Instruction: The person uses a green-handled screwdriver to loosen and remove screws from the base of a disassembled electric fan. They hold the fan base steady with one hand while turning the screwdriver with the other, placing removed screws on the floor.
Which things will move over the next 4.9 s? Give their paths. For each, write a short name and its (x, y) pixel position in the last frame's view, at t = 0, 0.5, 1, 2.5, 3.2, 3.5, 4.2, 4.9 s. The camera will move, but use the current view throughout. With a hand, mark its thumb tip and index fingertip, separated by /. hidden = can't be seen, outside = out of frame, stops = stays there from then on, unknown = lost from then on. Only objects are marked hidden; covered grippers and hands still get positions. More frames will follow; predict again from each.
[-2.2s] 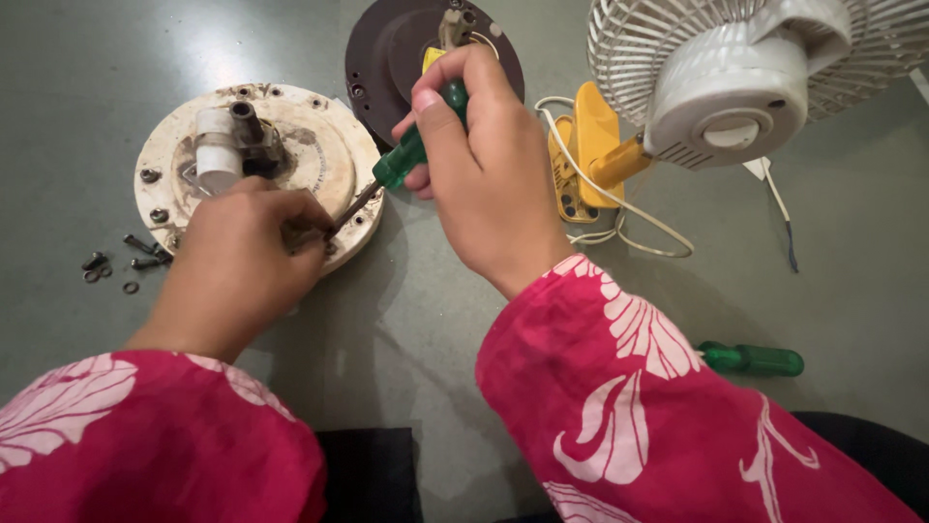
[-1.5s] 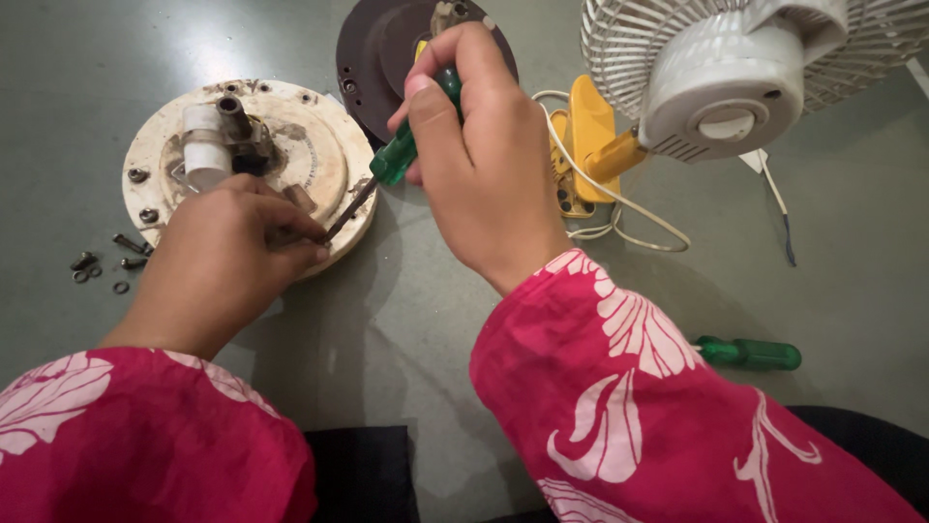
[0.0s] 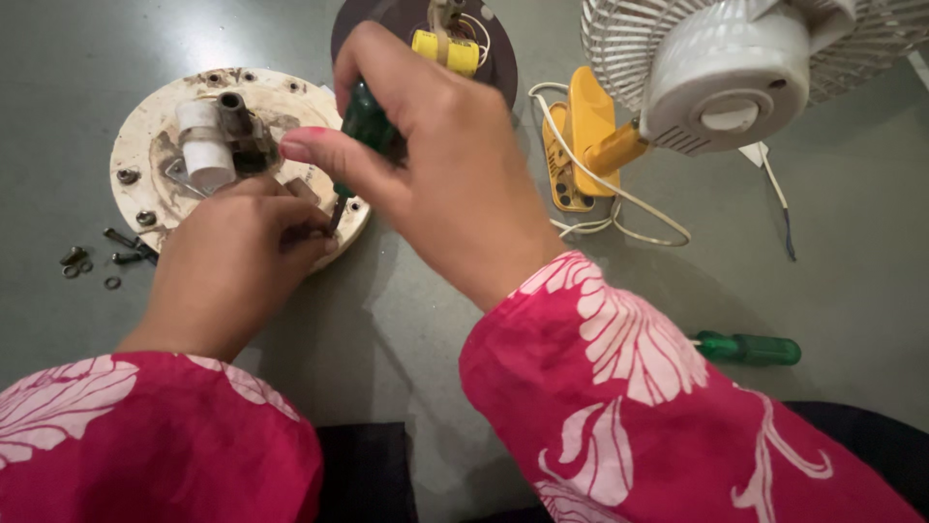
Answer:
left hand: (331, 245)/(320, 228) (333, 247)/(322, 226) (341, 250)/(335, 228) (349, 252)/(335, 231) (349, 245)/(332, 233) (351, 245)/(336, 228) (350, 256)/(329, 238) (346, 261)/(336, 236)
right hand: (278, 143)/(356, 100) (294, 118)/(377, 91) (295, 152)/(331, 108) (314, 150)/(350, 118) (325, 91)/(407, 70) (370, 94)/(372, 53) (314, 130)/(326, 68) (336, 111)/(336, 46)

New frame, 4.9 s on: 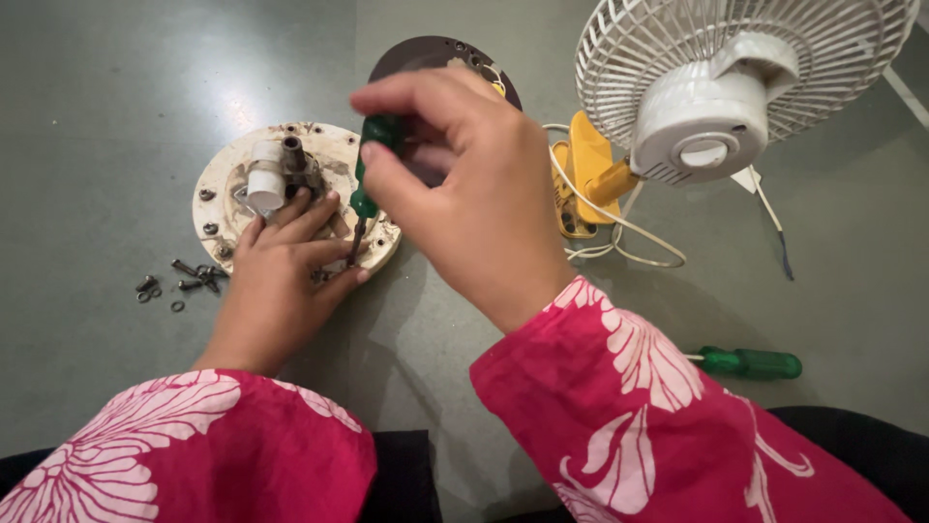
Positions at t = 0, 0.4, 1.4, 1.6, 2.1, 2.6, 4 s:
right hand: (358, 146)/(359, 91) (350, 143)/(351, 93) (365, 131)/(356, 77) (354, 141)/(355, 87) (334, 148)/(357, 97) (341, 142)/(349, 102) (351, 142)/(357, 108)

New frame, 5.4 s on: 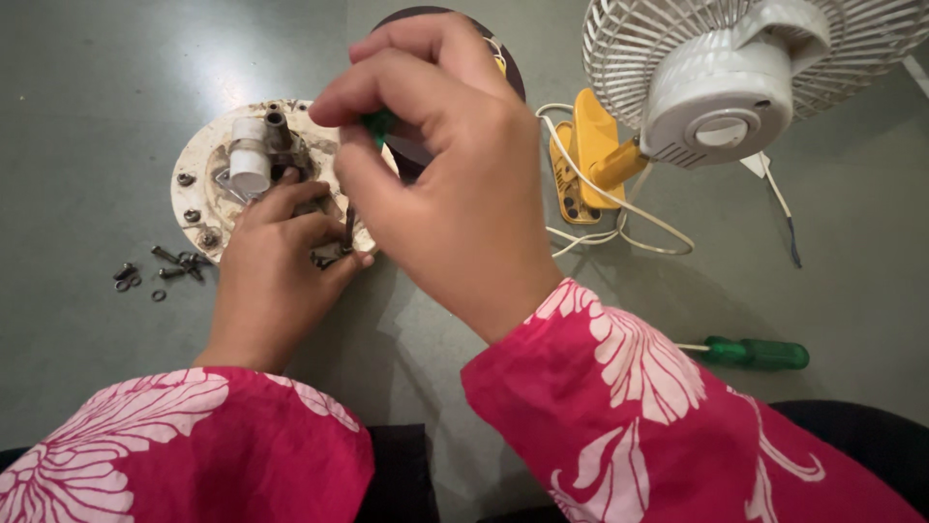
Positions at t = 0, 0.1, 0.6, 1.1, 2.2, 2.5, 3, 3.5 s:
right hand: (349, 127)/(338, 109) (323, 140)/(332, 121) (320, 128)/(352, 118) (356, 114)/(346, 82) (359, 114)/(362, 63) (342, 109)/(371, 90) (349, 98)/(339, 73) (347, 116)/(354, 64)

